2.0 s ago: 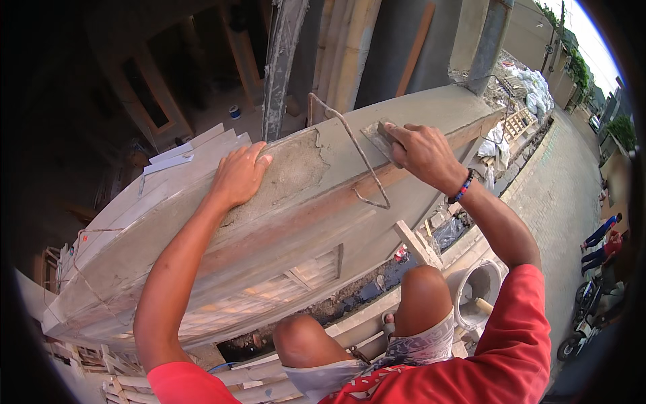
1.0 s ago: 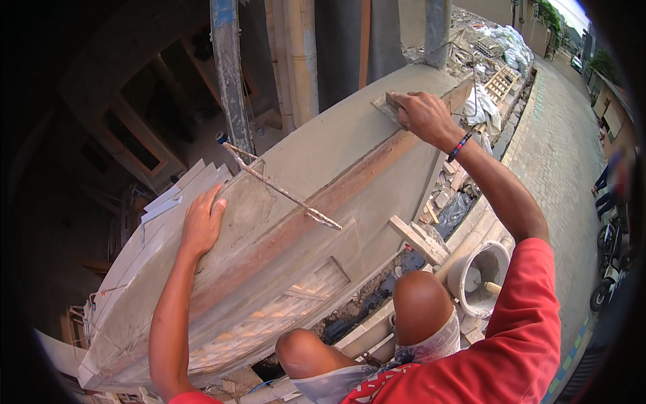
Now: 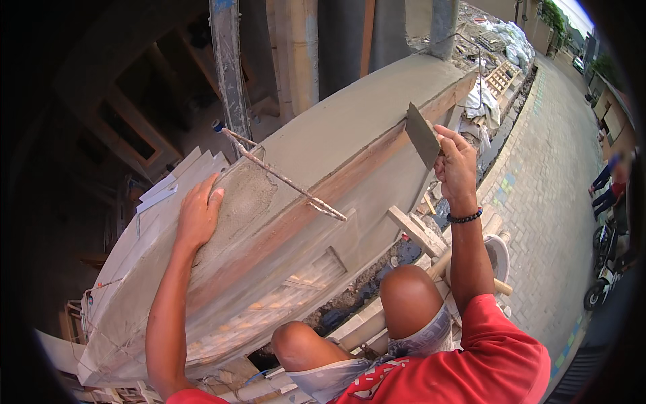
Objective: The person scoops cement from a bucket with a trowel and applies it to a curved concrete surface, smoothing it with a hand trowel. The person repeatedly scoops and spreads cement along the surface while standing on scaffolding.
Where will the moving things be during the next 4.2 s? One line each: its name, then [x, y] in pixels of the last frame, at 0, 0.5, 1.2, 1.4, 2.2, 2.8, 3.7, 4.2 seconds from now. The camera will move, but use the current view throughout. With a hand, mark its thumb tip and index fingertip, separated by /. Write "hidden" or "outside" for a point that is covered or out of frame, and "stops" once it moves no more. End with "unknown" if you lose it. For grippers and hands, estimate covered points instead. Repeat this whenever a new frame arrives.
rectangular finishing trowel with wooden handle: [423, 135] [409, 144] [406, 160] [424, 147] [418, 121] [453, 104] [403, 80] [298, 127]
left hand: [219, 191]/[214, 176] [228, 183]/[222, 169] [224, 187]/[219, 173] [224, 187]/[217, 172] [225, 187]/[219, 172] [229, 185]/[223, 172] [230, 184]/[224, 171] [229, 212]/[221, 198]
right hand: [440, 134]/[434, 128] [435, 152]/[420, 133] [427, 168]/[418, 141] [439, 160]/[429, 134] [440, 124]/[426, 102] [470, 107]/[463, 89] [412, 75]/[405, 62] [319, 141]/[296, 114]

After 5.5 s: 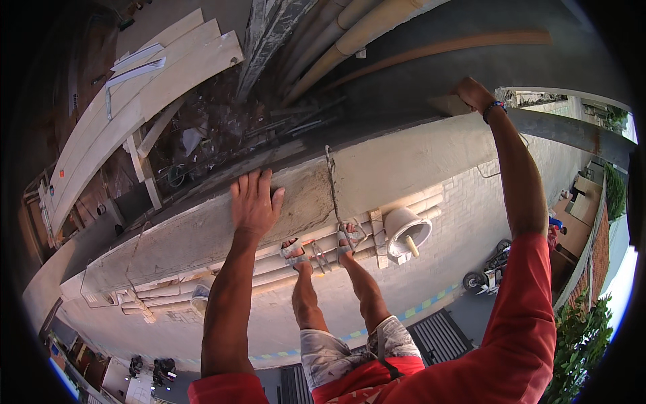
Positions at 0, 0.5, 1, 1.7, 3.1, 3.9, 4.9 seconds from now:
rectangular finishing trowel with wooden handle: [449, 104] [410, 114] [365, 127] [370, 177] [376, 150] [446, 139] [489, 138]
left hand: [279, 191]/[267, 171] [283, 190]/[270, 172] [284, 191]/[270, 172] [283, 191]/[268, 172] [280, 192]/[266, 172] [274, 193]/[261, 172] [266, 194]/[253, 174]
right hand: [454, 90]/[451, 97] [426, 104]/[409, 105] [383, 109]/[364, 110] [384, 196]/[382, 170] [387, 170]/[394, 154] [447, 152]/[456, 145] [494, 143]/[497, 139]

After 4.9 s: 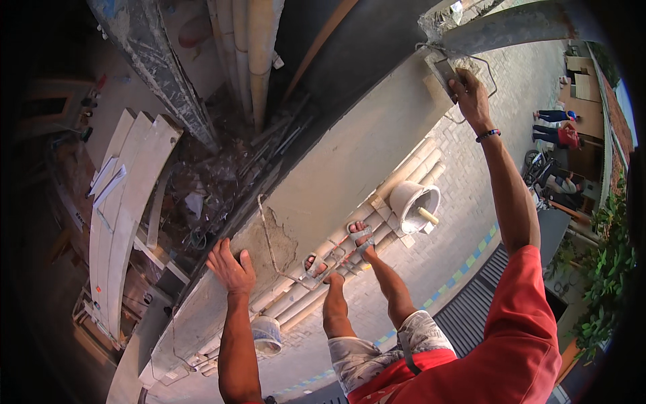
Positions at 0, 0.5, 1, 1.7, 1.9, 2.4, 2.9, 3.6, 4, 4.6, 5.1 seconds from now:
rectangular finishing trowel with wooden handle: [444, 77] [334, 154] [380, 62] [295, 155] [301, 168] [384, 191] [392, 216] [406, 204] [400, 131] [459, 93] [324, 210]
right hand: [452, 80]/[455, 72] [351, 168]/[352, 148] [385, 48]/[376, 48] [292, 133]/[289, 143] [301, 145]/[292, 151] [387, 205]/[393, 192] [401, 225]/[407, 215] [412, 219]/[417, 204] [412, 147]/[417, 132] [463, 100]/[470, 93] [340, 228]/[338, 210]

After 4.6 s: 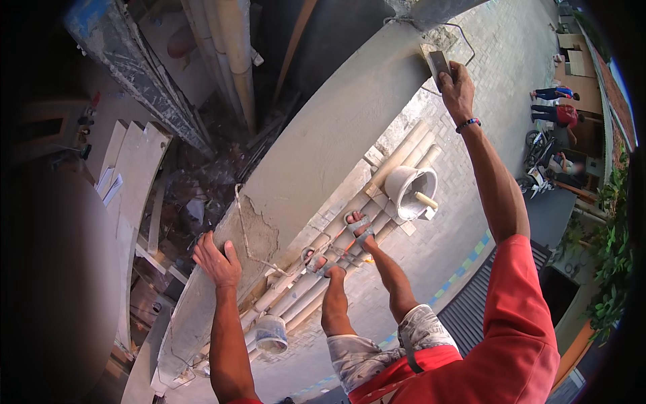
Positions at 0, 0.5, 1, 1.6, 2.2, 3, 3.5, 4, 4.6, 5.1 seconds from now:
rectangular finishing trowel with wooden handle: [438, 67] [304, 196] [331, 212] [295, 209] [299, 187] [436, 56] [427, 54] [408, 53] [403, 44] [399, 39]
right hand: [443, 73]/[450, 65] [323, 214]/[318, 195] [339, 227]/[344, 212] [322, 220]/[316, 206] [327, 202]/[321, 187] [444, 64]/[449, 57] [436, 65]/[440, 56] [422, 64]/[422, 51] [418, 51]/[415, 35] [411, 48]/[409, 34]

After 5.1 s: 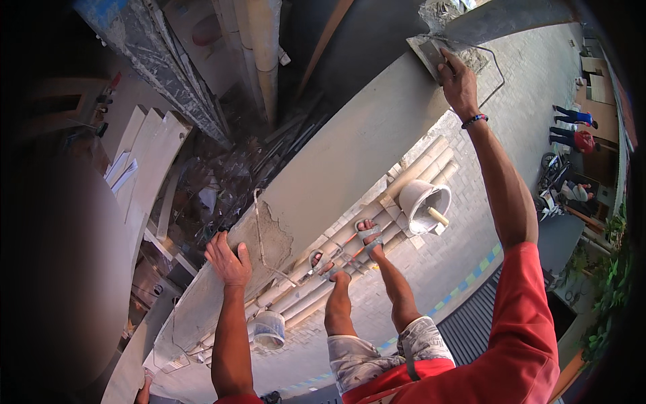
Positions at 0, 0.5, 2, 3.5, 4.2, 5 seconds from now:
rectangular finishing trowel with wooden handle: [429, 57] [361, 101] [307, 170] [291, 173] [417, 140] [308, 223]
left hand: [242, 243]/[224, 232] [247, 244]/[227, 233] [255, 238]/[236, 226] [254, 238]/[235, 226] [249, 239]/[229, 227] [241, 239]/[224, 228]
right hand: [441, 67]/[439, 52] [382, 103]/[369, 88] [314, 160]/[304, 145] [309, 174]/[296, 156] [417, 155]/[421, 135] [333, 232]/[325, 212]

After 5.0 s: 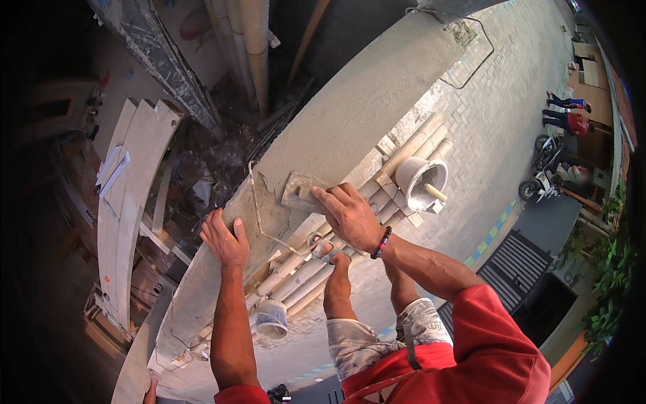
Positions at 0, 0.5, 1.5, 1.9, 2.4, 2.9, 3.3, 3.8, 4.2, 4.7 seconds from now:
rectangular finishing trowel with wooden handle: [306, 194] [447, 61] [382, 96] [370, 154] [325, 156] [290, 170] [388, 78] [369, 97] [446, 44] [321, 191]
right hand: [332, 203]/[323, 181] [455, 69]/[458, 58] [399, 111]/[399, 90] [375, 180]/[377, 151] [350, 172]/[348, 159] [319, 188]/[311, 169] [398, 98]/[405, 82] [389, 116]/[390, 97] [455, 54]/[459, 44] [350, 195]/[347, 174]

